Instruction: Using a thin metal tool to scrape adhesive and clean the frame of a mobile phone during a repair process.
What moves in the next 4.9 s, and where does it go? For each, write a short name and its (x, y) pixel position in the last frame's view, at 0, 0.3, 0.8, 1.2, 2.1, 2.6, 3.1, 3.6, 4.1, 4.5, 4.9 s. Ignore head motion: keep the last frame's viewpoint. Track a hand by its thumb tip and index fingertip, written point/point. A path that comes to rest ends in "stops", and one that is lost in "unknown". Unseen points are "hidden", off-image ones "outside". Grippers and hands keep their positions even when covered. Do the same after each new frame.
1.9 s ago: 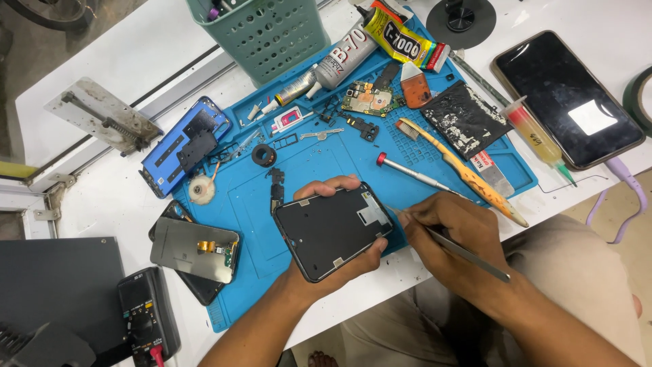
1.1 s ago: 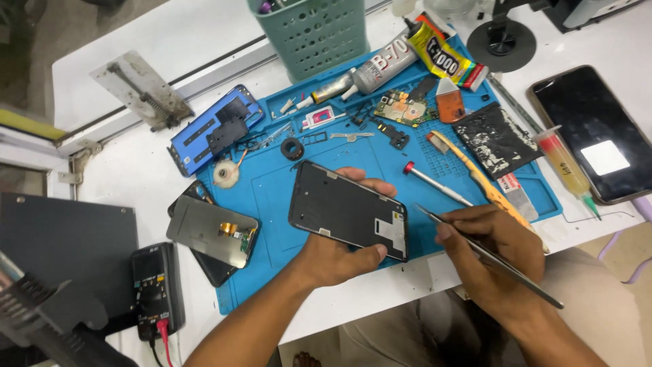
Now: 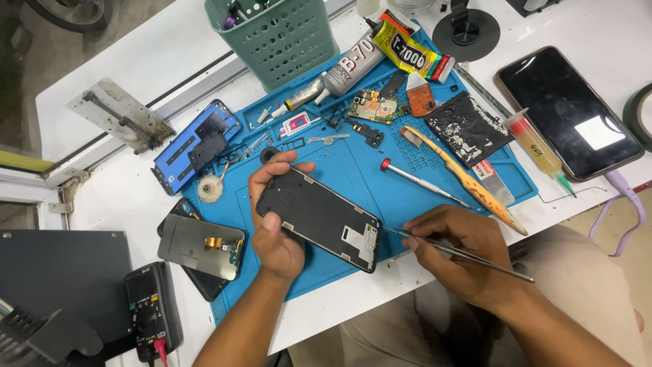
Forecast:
black phone frame: (320, 219) (329, 222) (331, 224) (333, 222) (354, 229) stops
metal tweezers: (461, 255) (478, 243) (473, 260) (466, 257) (489, 280) (488, 279) (479, 285) (487, 285) (488, 285) (482, 281) (457, 266)
left hand: (276, 214)/(286, 168) (268, 189)/(291, 170) (284, 209)/(300, 173) (284, 201)/(302, 171) (300, 198)/(324, 170) (332, 196)/(311, 159) (331, 197)/(313, 165) stops
right hand: (409, 240)/(411, 237) (427, 229)/(432, 225) (416, 252)/(423, 246) (413, 247)/(420, 248) (437, 269)/(439, 268) (436, 267)/(436, 264) (431, 267)/(431, 263) (436, 270)/(437, 267) (438, 269)/(439, 267) (432, 267)/(429, 261) (413, 253)/(414, 250)

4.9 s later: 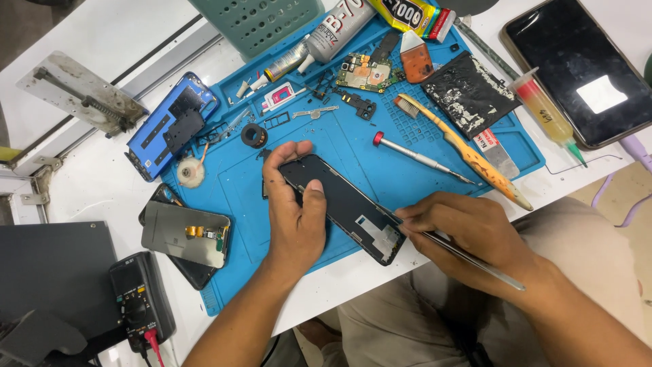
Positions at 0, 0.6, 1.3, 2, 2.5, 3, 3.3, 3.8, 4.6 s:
metal tweezers: (455, 251) (445, 242) (479, 257) (410, 216) (431, 229) (375, 192) (428, 239) (368, 191) (452, 258)
right hand: (407, 238)/(408, 234) (397, 229)/(400, 224) (423, 246)/(421, 242) (369, 210)/(374, 204) (387, 223)/(387, 215) (347, 183)/(350, 189) (383, 220)/(383, 223) (339, 179)/(343, 187) (409, 246)/(404, 240)

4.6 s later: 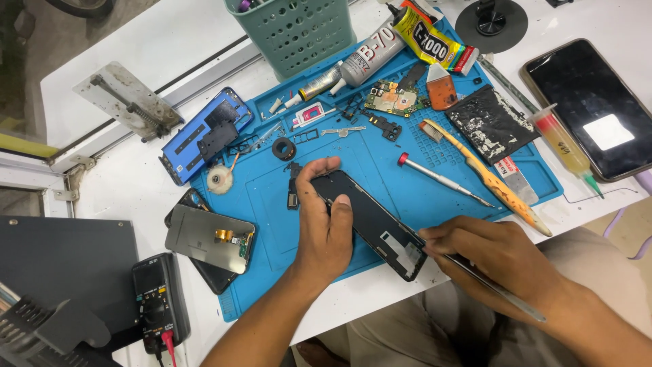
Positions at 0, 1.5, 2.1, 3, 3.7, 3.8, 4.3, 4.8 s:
black phone frame: (369, 224) (383, 213) (369, 215) (352, 219) (375, 252) (372, 251) (356, 239) (354, 238)
metal tweezers: (477, 274) (400, 205) (400, 207) (409, 206) (459, 236) (461, 242) (457, 270) (462, 263)
left hand: (341, 198)/(327, 163) (444, 291)/(408, 242) (418, 255)/(399, 252) (396, 248)/(346, 236) (420, 291)/(365, 252) (417, 286)/(356, 245) (394, 268)/(340, 225) (390, 269)/(340, 227)
right hand: (434, 260)/(430, 254) (373, 197)/(372, 190) (373, 197)/(373, 196) (379, 201)/(385, 199) (421, 229)/(421, 225) (421, 233)/(422, 230) (420, 241)/(424, 246) (422, 243)/(427, 244)

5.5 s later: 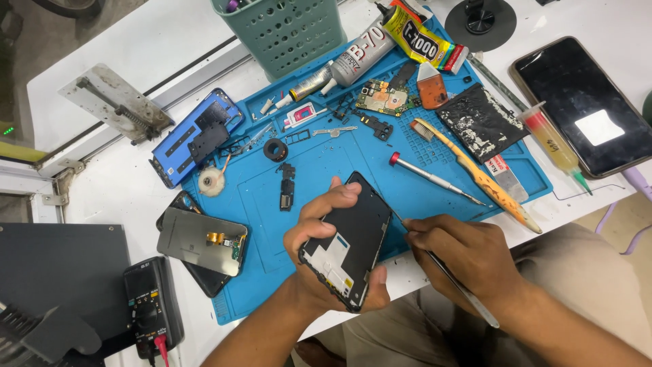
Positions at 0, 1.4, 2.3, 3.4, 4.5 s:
metal tweezers: (447, 271) (471, 277) (473, 259) (483, 269) (478, 269)
left hand: (382, 273)/(333, 232) (367, 262)/(322, 214) (365, 262)/(322, 216) (376, 274)/(328, 229) (375, 276)/(330, 231)
right hand: (411, 239)/(416, 246) (427, 253)/(434, 253) (427, 245)/(434, 246) (433, 248)/(439, 253) (428, 245)/(435, 249)

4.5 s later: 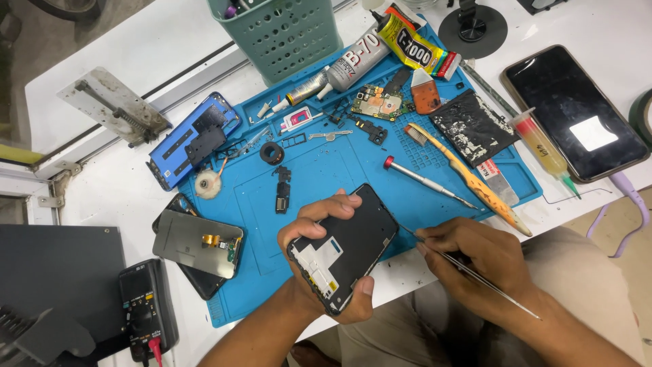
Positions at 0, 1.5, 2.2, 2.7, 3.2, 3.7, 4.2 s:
black phone frame: (343, 247) (346, 251) (351, 255) (371, 268) (369, 266) (363, 263) (330, 227)
metal tweezers: (469, 271) (458, 273) (453, 275) (454, 279) (445, 289) (449, 287) (444, 274)
left hand: (367, 278)/(323, 234) (373, 287)/(329, 246) (380, 294)/(337, 255) (398, 305)/(373, 289) (396, 303)/(368, 285) (394, 302)/(356, 274) (341, 252)/(304, 208)
right hand: (420, 248)/(427, 252) (418, 250)/(423, 252) (413, 250)/(419, 251) (416, 254)/(422, 256) (412, 256)/(416, 255) (412, 255)/(418, 255) (407, 249)/(412, 250)

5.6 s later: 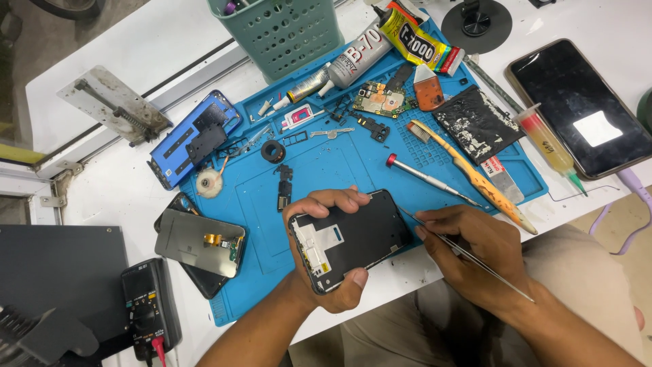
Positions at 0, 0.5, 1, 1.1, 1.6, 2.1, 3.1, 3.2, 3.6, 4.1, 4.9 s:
black phone frame: (350, 240) (347, 241) (349, 242) (348, 243) (350, 244) (348, 246) (349, 246) (350, 246) (345, 248) (347, 247) (337, 225)
metal tweezers: (466, 254) (465, 258) (448, 257) (445, 253) (456, 263) (444, 248) (444, 252) (448, 261) (444, 255) (447, 254) (440, 247)
left hand: (360, 269)/(326, 217) (358, 269)/(324, 216) (363, 272)/(328, 217) (363, 272)/(328, 217) (367, 274)/(328, 221) (367, 274)/(329, 221) (367, 275)/(327, 222) (367, 275)/(328, 223) (364, 276)/(325, 224) (366, 276)/(326, 223) (345, 248)/(306, 199)
right hand: (420, 231)/(425, 232) (420, 231)/(426, 235) (410, 226)/(417, 232) (408, 223)/(417, 229) (414, 236)/(426, 242) (404, 221)/(417, 227) (406, 227)/(415, 231) (409, 235)/(416, 237) (405, 225)/(415, 233) (408, 229)/(414, 232) (395, 213)/(403, 220)

